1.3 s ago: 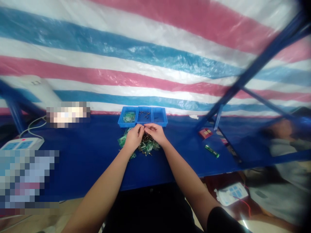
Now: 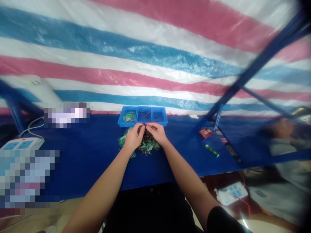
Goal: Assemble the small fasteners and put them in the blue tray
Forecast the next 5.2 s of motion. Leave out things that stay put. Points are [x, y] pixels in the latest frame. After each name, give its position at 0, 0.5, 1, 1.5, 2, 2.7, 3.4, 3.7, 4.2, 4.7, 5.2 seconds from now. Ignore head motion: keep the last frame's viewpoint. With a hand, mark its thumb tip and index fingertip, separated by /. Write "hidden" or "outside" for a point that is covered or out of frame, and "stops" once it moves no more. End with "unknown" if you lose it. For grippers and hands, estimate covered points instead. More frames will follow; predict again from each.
left hand: [144, 128]/[145, 127] [143, 128]/[144, 132] [144, 128]/[145, 128] [143, 127]/[143, 133] [144, 129]/[144, 133] [145, 129]/[143, 134] [145, 129]/[144, 134] [145, 129]/[144, 134] [145, 129]/[145, 133] [145, 129]/[145, 131] [145, 129]/[145, 127]
right hand: [147, 127]/[145, 124] [145, 130]/[144, 126] [145, 129]/[145, 125] [146, 128]/[145, 125] [150, 124]/[150, 120] [148, 131]/[145, 129] [149, 132]/[146, 131] [150, 132]/[147, 132] [155, 130]/[151, 128] [152, 129]/[150, 129] [148, 128]/[145, 128]

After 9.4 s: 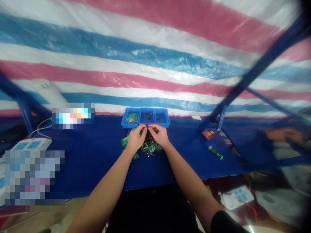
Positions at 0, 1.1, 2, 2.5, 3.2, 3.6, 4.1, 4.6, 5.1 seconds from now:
small dark fastener: [148, 127] [148, 127] [161, 122] hidden hidden hidden hidden hidden hidden
right hand: [150, 129]/[148, 126] [149, 129]/[148, 129] [162, 122]/[161, 122] [154, 129]/[153, 128] [155, 131]/[153, 130] [152, 128]/[150, 128] stops

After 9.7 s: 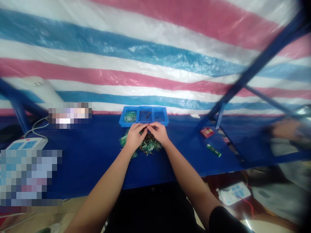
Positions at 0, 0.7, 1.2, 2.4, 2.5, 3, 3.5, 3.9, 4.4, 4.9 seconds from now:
right hand: [149, 127]/[148, 127] [148, 127]/[147, 128] [150, 125]/[149, 126] [154, 128]/[154, 129] [153, 129]/[154, 130] [150, 125]/[149, 126] [149, 126]/[148, 126] [148, 127]/[147, 126] stops

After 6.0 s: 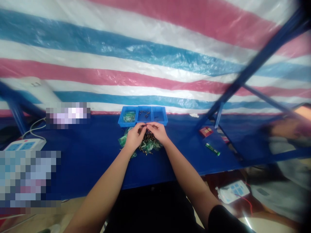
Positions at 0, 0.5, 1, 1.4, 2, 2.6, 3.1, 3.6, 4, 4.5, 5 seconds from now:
right hand: [147, 126]/[146, 124] [146, 129]/[144, 125] [147, 127]/[145, 125] [146, 129]/[145, 126] [146, 128]/[145, 125] [147, 127]/[145, 125] [146, 129]/[145, 125] [146, 128]/[145, 124] [146, 128]/[145, 125] [148, 126]/[149, 118] [149, 131]/[147, 128]

